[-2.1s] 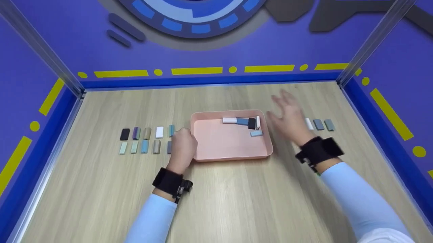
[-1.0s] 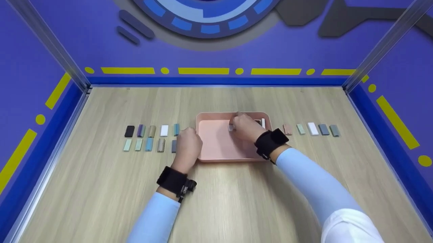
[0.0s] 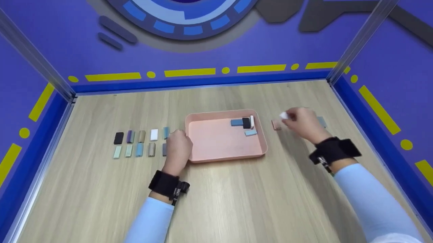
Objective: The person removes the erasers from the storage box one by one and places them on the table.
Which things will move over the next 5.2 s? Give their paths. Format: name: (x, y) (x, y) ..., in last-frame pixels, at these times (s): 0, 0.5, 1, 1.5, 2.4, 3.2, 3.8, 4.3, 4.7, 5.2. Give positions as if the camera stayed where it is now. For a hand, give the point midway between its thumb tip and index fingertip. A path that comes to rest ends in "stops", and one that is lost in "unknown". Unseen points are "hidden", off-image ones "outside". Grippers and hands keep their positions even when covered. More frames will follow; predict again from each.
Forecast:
white eraser: (284, 115) (324, 131) (324, 131) (327, 135) stops
dark blue eraser: (236, 123) (236, 123) (236, 123) (236, 123) (234, 126) (238, 131) (305, 121) (311, 132) (311, 134) (312, 137)
right hand: (285, 120) (326, 136) (326, 135) (265, 121) (238, 128) (240, 136) (305, 123) (315, 137) (316, 140) (263, 130)

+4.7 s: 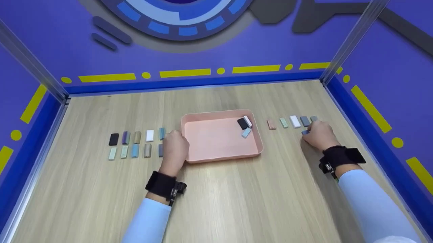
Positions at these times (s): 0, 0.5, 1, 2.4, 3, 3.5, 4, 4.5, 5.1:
light blue eraser: (246, 133) (246, 133) hidden (291, 128) hidden hidden (293, 136) stops
right hand: (311, 139) (259, 129) (247, 136) (292, 133) (296, 135) (247, 126) (244, 122) (241, 126) (251, 122)

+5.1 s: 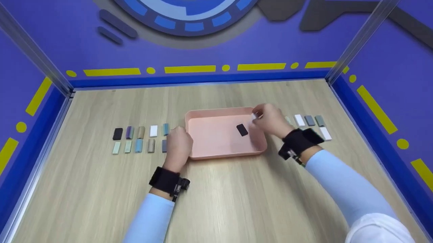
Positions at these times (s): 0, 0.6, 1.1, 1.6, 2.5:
small white eraser: (254, 117) (288, 127) (283, 130) (286, 132) hidden
right hand: (256, 120) (290, 130) (285, 128) (240, 126) unknown

